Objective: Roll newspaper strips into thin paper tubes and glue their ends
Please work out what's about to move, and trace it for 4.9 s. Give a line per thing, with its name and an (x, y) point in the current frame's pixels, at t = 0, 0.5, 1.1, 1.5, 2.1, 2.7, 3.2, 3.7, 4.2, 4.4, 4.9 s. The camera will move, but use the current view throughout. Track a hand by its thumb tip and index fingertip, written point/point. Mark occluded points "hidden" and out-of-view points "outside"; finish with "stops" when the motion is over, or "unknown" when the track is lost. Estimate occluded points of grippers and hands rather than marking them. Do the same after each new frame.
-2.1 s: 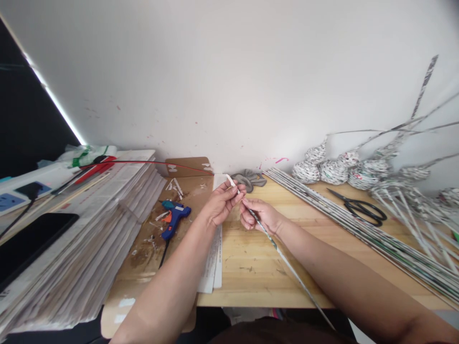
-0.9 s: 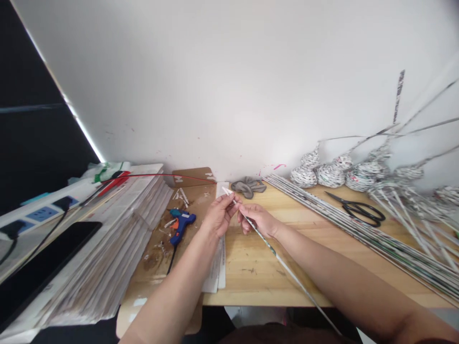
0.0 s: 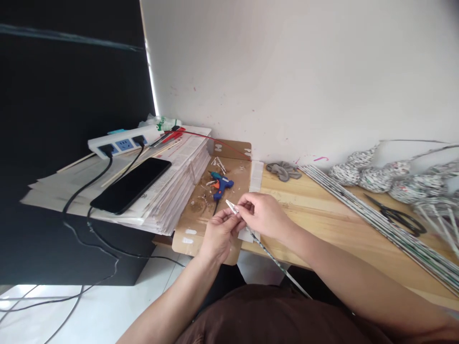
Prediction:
rolled newspaper tube: (268, 253) (253, 251) (239, 247) (238, 244) (240, 242) (245, 242) stops
blue hot glue gun: (222, 184) (221, 184) (239, 169) (244, 175) (260, 186) (270, 197) (266, 206) (265, 208) (267, 207) (266, 208) (263, 209)
left hand: (242, 213)/(239, 210) (225, 218)/(221, 217) (209, 215)/(206, 213) (205, 208)/(202, 205) (210, 206)/(207, 201) (218, 206)/(216, 200) stops
right hand: (237, 208)/(240, 210) (216, 182)/(225, 193) (229, 183)/(231, 182) (236, 187)/(237, 184) (260, 201)/(261, 210) (261, 218)/(257, 218) (258, 226)/(254, 222) (257, 227)/(254, 226) (259, 226)/(258, 226) (258, 227)/(256, 226) (255, 228)/(255, 227)

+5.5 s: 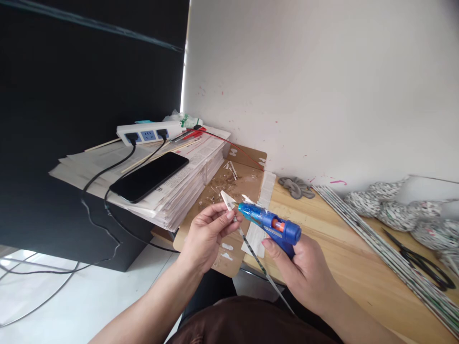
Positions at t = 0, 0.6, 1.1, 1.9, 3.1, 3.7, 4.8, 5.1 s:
rolled newspaper tube: (256, 257) (255, 259) (250, 267) (275, 264) (307, 278) (312, 274) (325, 285) (331, 285)
blue hot glue gun: (276, 226) (274, 212) (241, 187) (239, 191) stops
left hand: (233, 214)/(230, 208) (228, 217)/(225, 210) (222, 224)/(217, 215) (241, 210)/(235, 204) (258, 217)/(253, 213) (263, 220)/(258, 216) (284, 228)/(283, 226) (287, 229)/(286, 223)
right hand: (267, 244)/(267, 243) (265, 227)/(265, 228) (244, 182)/(236, 192) (251, 230)/(254, 229) (270, 241)/(271, 250) (281, 238)/(274, 255) (305, 254)/(304, 276) (310, 253)/(312, 275)

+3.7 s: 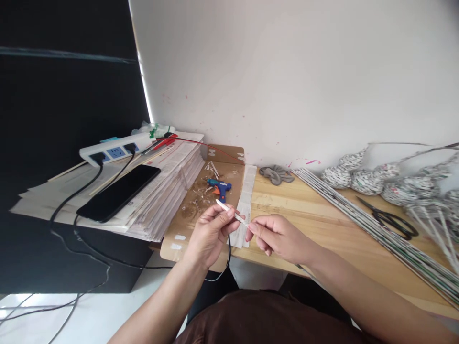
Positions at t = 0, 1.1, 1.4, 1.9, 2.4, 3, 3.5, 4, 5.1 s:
rolled newspaper tube: (280, 250) (296, 258) (302, 256) (307, 258) (305, 259) (314, 258) (324, 255) (337, 261) (397, 237)
left hand: (233, 212)/(230, 209) (257, 215)/(257, 214) (260, 215)/(261, 210) (269, 219)/(268, 215) (265, 219)/(264, 214) (255, 217)/(253, 214) (253, 215)/(250, 214) (258, 214)/(253, 213) unknown
right hand: (251, 225)/(249, 242) (278, 234)/(279, 254) (283, 233)/(286, 251) (289, 236)/(295, 255) (287, 236)/(281, 255) (286, 241)/(283, 250) (303, 247)/(300, 251) (321, 252)/(313, 258) (352, 199)/(349, 195)

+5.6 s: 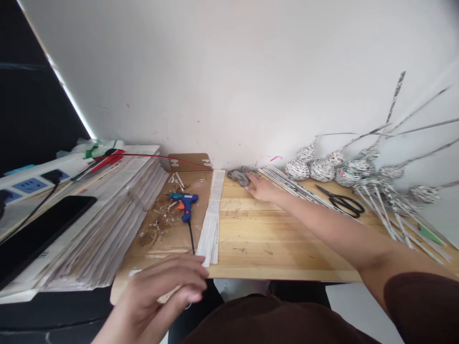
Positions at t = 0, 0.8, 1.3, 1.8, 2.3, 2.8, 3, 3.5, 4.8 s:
newspaper strip: (212, 216) (210, 218) (209, 221) (208, 223) (211, 216) (223, 215) (225, 220) (218, 221) (233, 230)
left hand: (187, 306)/(196, 296) (216, 283)/(218, 257) (205, 280)/(215, 260) (194, 265)/(199, 256) (185, 249)/(183, 246) (224, 259)/(225, 248) (215, 226)/(215, 220) (213, 213)/(209, 212) (217, 211)/(217, 226)
right hand: (247, 186)/(247, 173) (233, 184)/(234, 178) (233, 183)/(236, 179) (217, 209)/(214, 200) (218, 205)/(223, 213) (222, 208)/(227, 210) (223, 206)/(227, 208) (222, 208)/(225, 211) (228, 218)/(220, 213)

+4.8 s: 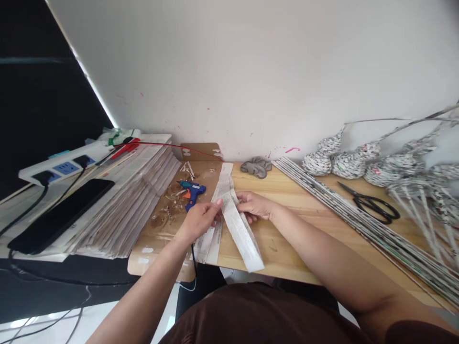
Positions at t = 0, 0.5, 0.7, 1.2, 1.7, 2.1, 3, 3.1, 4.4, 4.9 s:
newspaper strip: (236, 223) (242, 232) (235, 243) (239, 236) (241, 241) (244, 230) (250, 233) (249, 234) (255, 226) (255, 231)
left hand: (221, 203)/(222, 217) (242, 266)/(245, 260) (246, 302)/(253, 296) (241, 290)/(245, 280) (220, 236)/(225, 229) (239, 233)/(240, 214) (232, 237)/(237, 251) (219, 214)/(224, 210) (260, 178)/(264, 186) (262, 181)/(267, 188)
right hand: (232, 211)/(225, 205) (234, 198)/(230, 195) (234, 194)/(228, 194) (235, 199)/(228, 200) (235, 202)/(228, 203) (246, 179)/(239, 180) (237, 192)/(228, 198) (236, 192)/(228, 198) (248, 171)/(252, 165) (248, 161)/(254, 169)

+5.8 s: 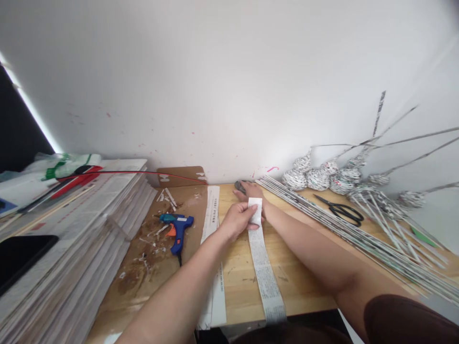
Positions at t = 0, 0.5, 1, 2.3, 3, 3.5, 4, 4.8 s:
grey cloth: (241, 186) (241, 190) (237, 186) (247, 184) (249, 188) (243, 176) (244, 179) (245, 185)
left hand: (261, 205)/(263, 210) (258, 203)/(260, 208) (253, 202)/(258, 205) (239, 193)/(245, 201) (245, 188)/(241, 188) (248, 177)/(239, 180) unknown
right hand: (237, 192)/(239, 182) (238, 180)/(243, 187) (239, 189)/(238, 182) (253, 205)/(250, 210) stops

